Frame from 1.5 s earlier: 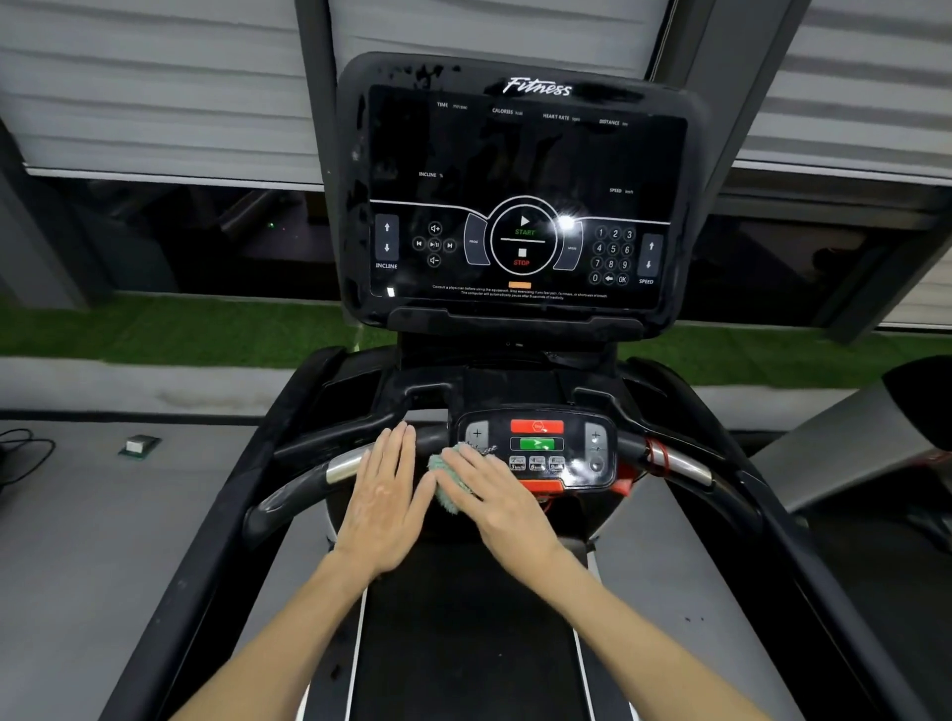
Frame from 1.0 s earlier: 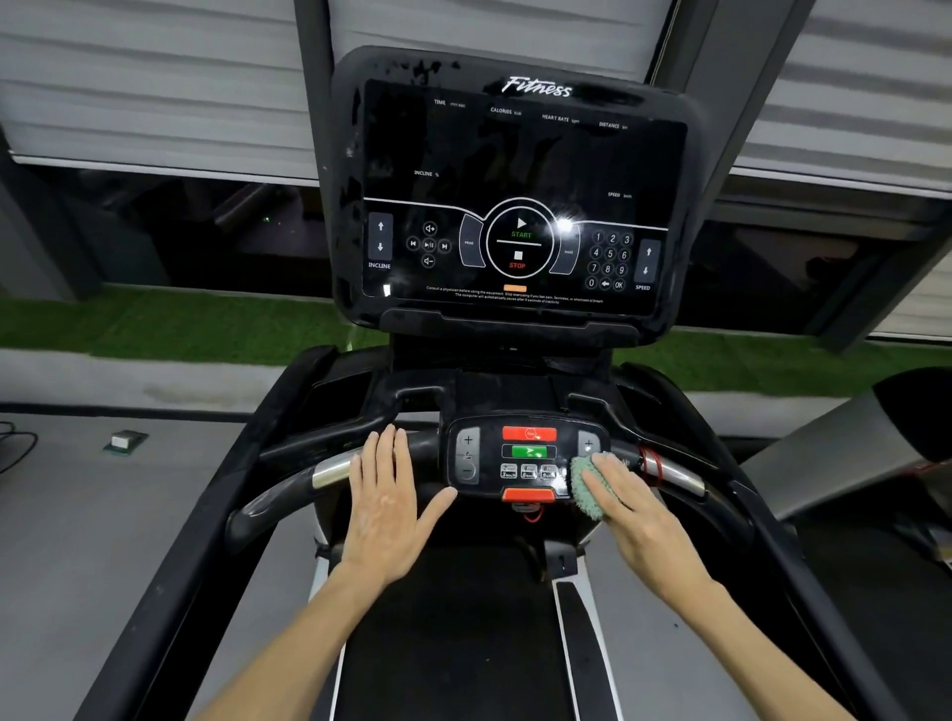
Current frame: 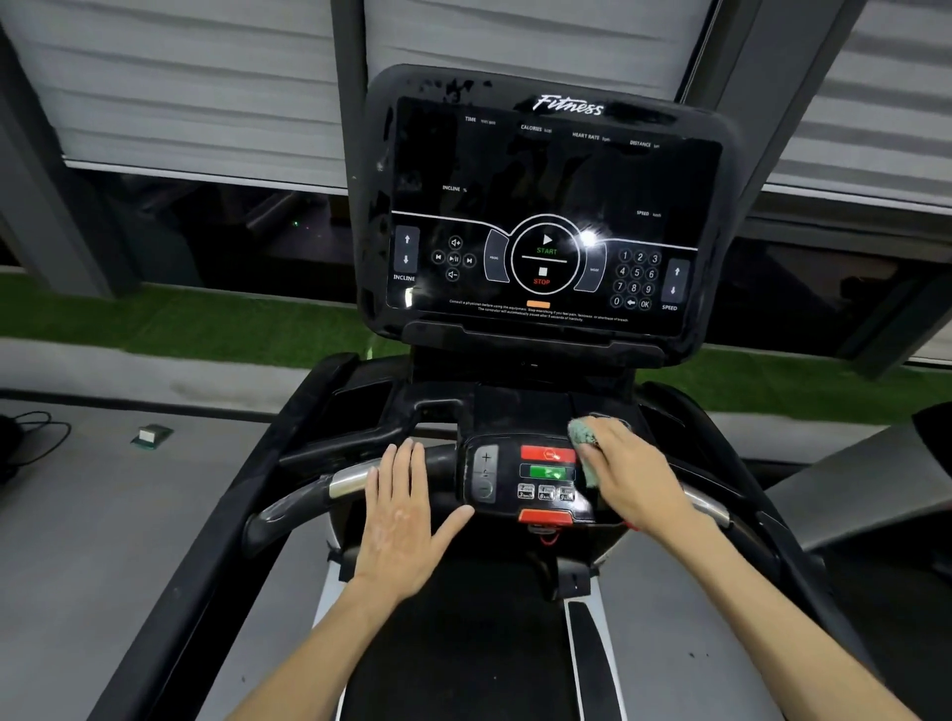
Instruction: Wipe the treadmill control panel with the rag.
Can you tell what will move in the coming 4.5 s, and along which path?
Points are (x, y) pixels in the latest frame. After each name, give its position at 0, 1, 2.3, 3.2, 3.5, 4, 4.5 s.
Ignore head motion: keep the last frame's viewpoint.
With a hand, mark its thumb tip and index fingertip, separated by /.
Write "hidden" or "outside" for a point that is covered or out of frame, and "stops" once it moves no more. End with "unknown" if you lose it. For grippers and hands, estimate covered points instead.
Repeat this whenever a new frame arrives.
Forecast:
green cleaning rag: (586, 444) (601, 483) (464, 498) (542, 406) (571, 372) (546, 358) (542, 370)
left hand: (467, 499)/(414, 451) (467, 501)/(414, 451) (467, 529)/(417, 452) (485, 399)/(499, 371) (588, 424)/(565, 341) (540, 300)/(560, 337) (546, 333)/(563, 332)
right hand: (582, 442)/(575, 420) (606, 529)/(606, 473) (500, 544)/(461, 487) (555, 390)/(530, 378) (594, 348)/(549, 345) (587, 364)/(549, 383) (589, 361)/(543, 379)

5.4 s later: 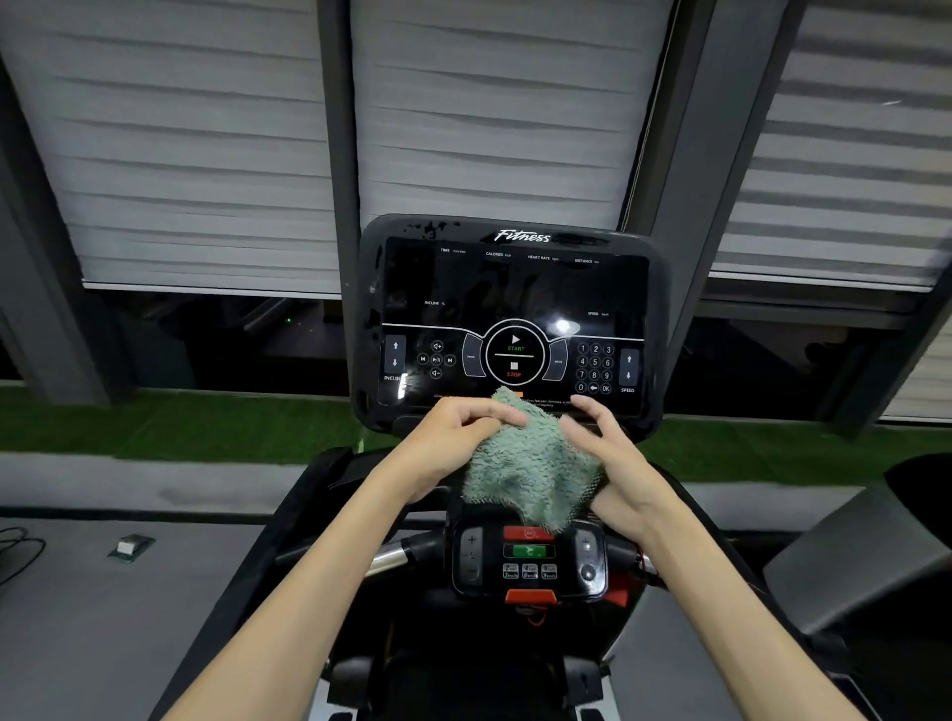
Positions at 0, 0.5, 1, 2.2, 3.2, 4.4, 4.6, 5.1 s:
green cleaning rag: (528, 464) (523, 454) (520, 464) (478, 523) (533, 538) (617, 506) (599, 490) (567, 475)
left hand: (505, 427)/(530, 428) (497, 460)/(504, 427) (499, 443)/(493, 438) (451, 593)/(436, 513) (472, 598)/(436, 521) (459, 537)/(451, 517) (462, 492)/(464, 510) (479, 421)/(476, 386)
right hand: (548, 433)/(559, 398) (531, 478)/(537, 413) (540, 461)/(540, 457) (483, 580)/(467, 515) (566, 590)/(532, 523) (629, 513)/(616, 478) (610, 495)/(590, 466) (576, 481)/(553, 458)

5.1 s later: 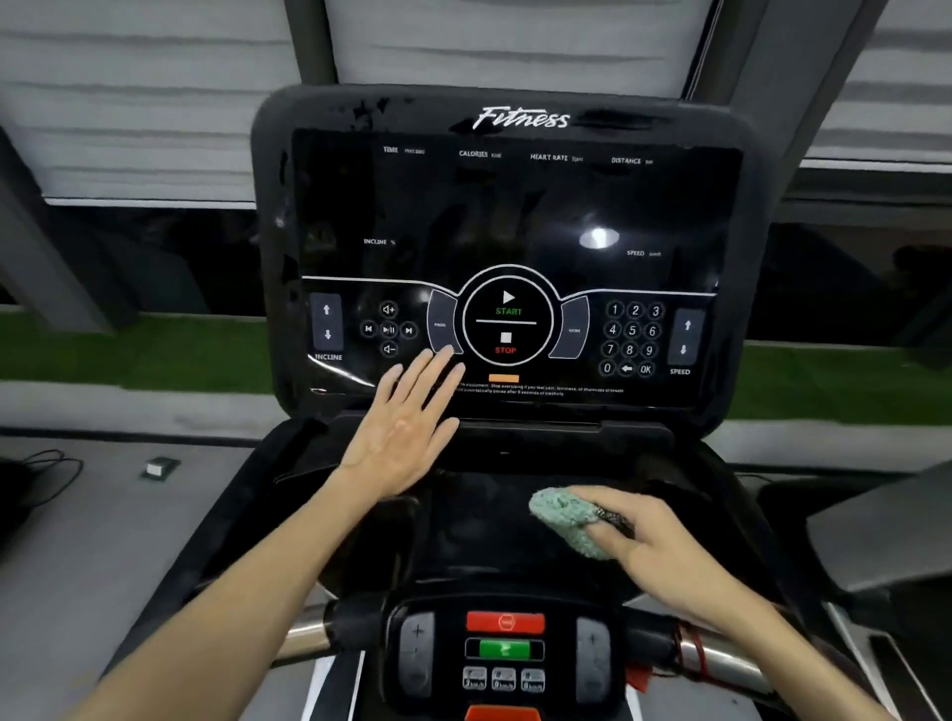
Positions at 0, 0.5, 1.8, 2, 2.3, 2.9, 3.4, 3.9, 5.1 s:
green cleaning rag: (573, 519) (527, 566) (404, 572) (495, 563) (518, 564) (583, 568) (394, 570) (478, 563) (553, 555)
right hand: (587, 526)/(553, 493) (549, 578)/(508, 543) (425, 571)/(402, 565) (519, 572)/(488, 552) (539, 576)/(510, 556) (602, 585)/(571, 558) (406, 556)/(382, 535) (474, 583)/(470, 567) (552, 572)/(537, 565)

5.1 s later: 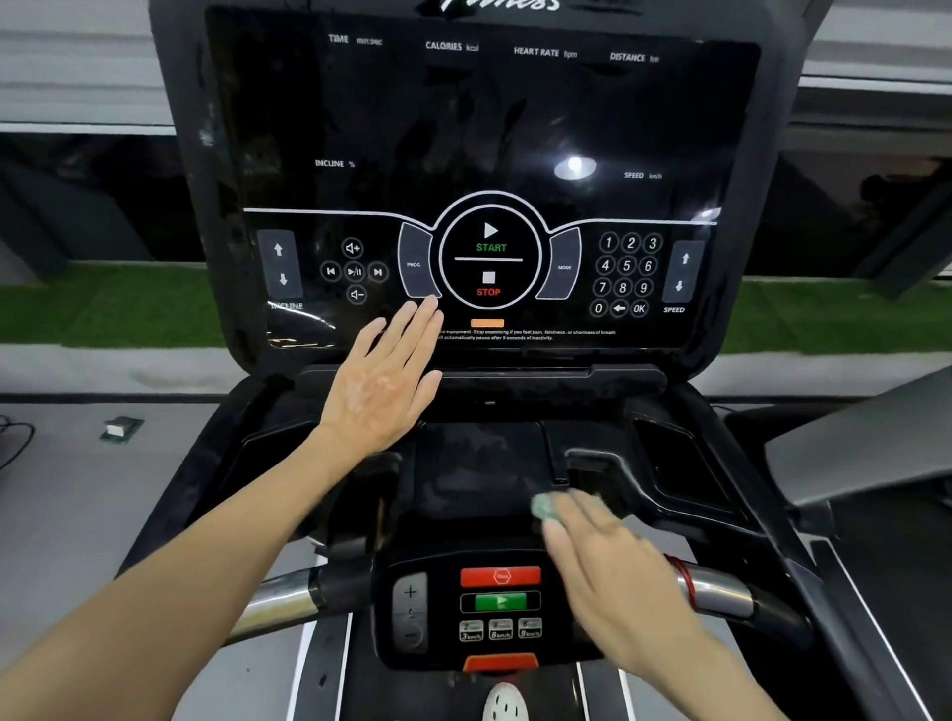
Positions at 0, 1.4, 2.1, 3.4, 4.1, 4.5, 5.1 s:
green cleaning rag: (547, 507) (532, 407) (513, 359) (354, 441) (259, 589) (301, 574) (236, 606)
left hand: (432, 362)/(428, 308) (519, 368)/(527, 340) (482, 327)/(497, 303) (336, 420)/(337, 393) (64, 667)/(80, 615) outside/(84, 678) outside/(65, 675)
right hand: (549, 526)/(530, 518) (564, 371)/(514, 375) (551, 357)/(515, 332) (350, 424)/(324, 414) (263, 577)/(244, 556) (308, 600)/(319, 545) (243, 666)/(218, 604)

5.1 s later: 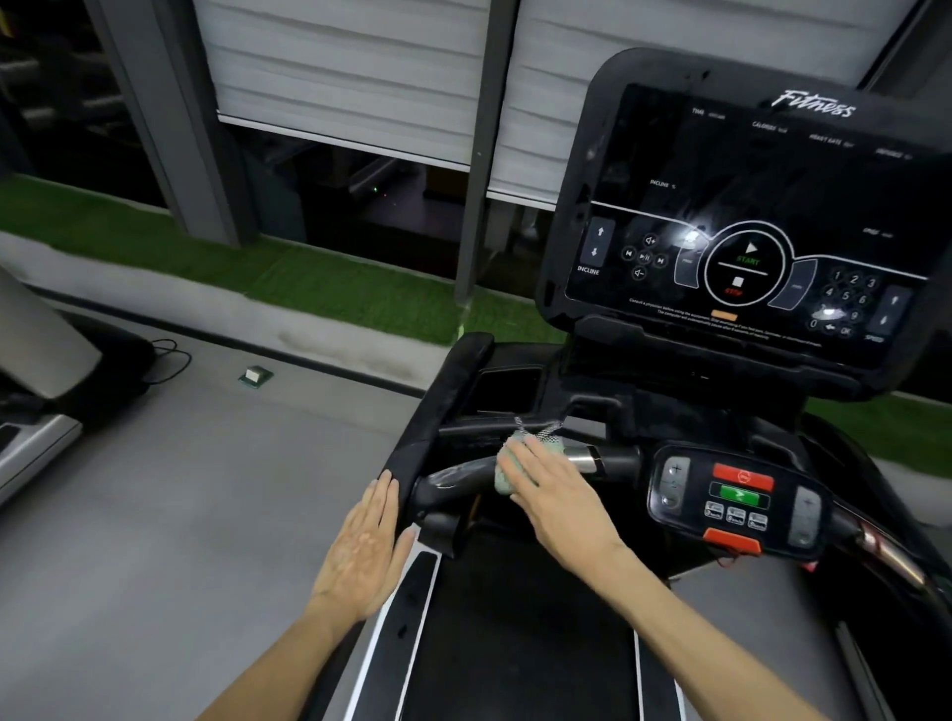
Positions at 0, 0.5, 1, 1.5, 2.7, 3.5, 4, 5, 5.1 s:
green cleaning rag: (522, 459) (519, 450) (556, 448) (447, 472) (438, 462) (428, 479) (486, 464) (529, 452) (469, 464)
right hand: (521, 502)/(510, 455) (506, 479)/(500, 446) (564, 466)/(558, 439) (463, 497)/(438, 462) (422, 522)/(414, 459) (445, 535)/(421, 486) (495, 508)/(483, 464) (550, 481)/(531, 467) (482, 499)/(470, 481)

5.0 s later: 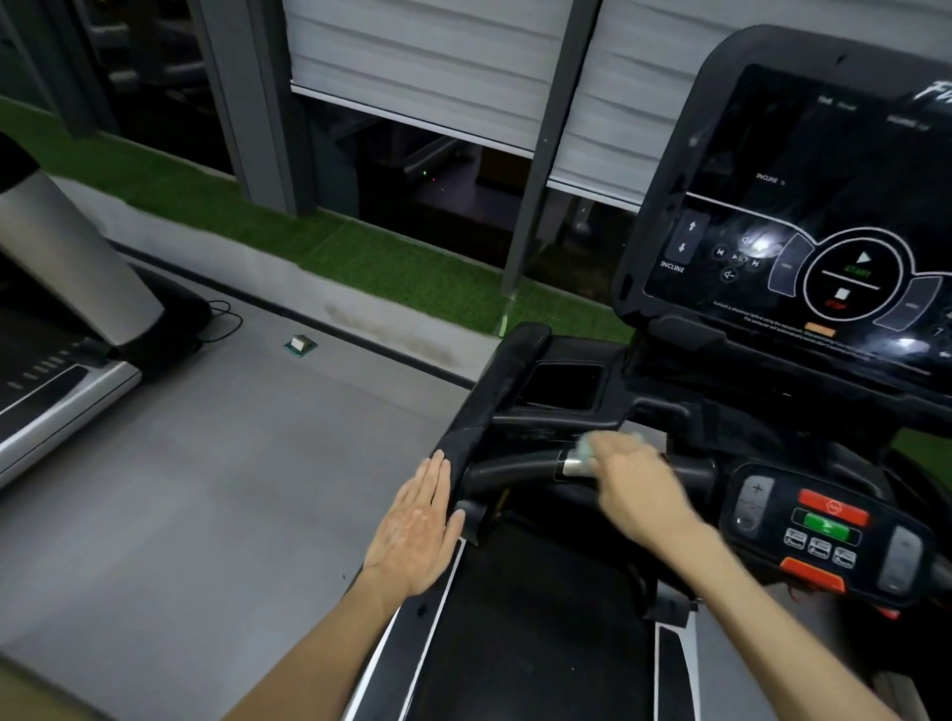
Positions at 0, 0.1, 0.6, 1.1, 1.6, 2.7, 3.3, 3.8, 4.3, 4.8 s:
green cleaning rag: (592, 450) (527, 456) (499, 465) (673, 466) (653, 456) (660, 453) (484, 465) (680, 469) (836, 374) outside
left hand: (459, 508)/(441, 455) (459, 507)/(439, 457) (461, 505)/(443, 460) (459, 505)/(438, 459) (457, 510)/(441, 455) (458, 504)/(438, 459) (458, 508)/(440, 458) (464, 501)/(437, 469) (773, 354)/(773, 337) outside
right hand: (612, 484)/(593, 467) (537, 493)/(525, 473) (521, 539)/(500, 491) (680, 511)/(674, 467) (679, 481)/(651, 466) (699, 470)/(664, 451) (491, 516)/(478, 489) (734, 506)/(672, 469) (872, 376)/(829, 349) outside

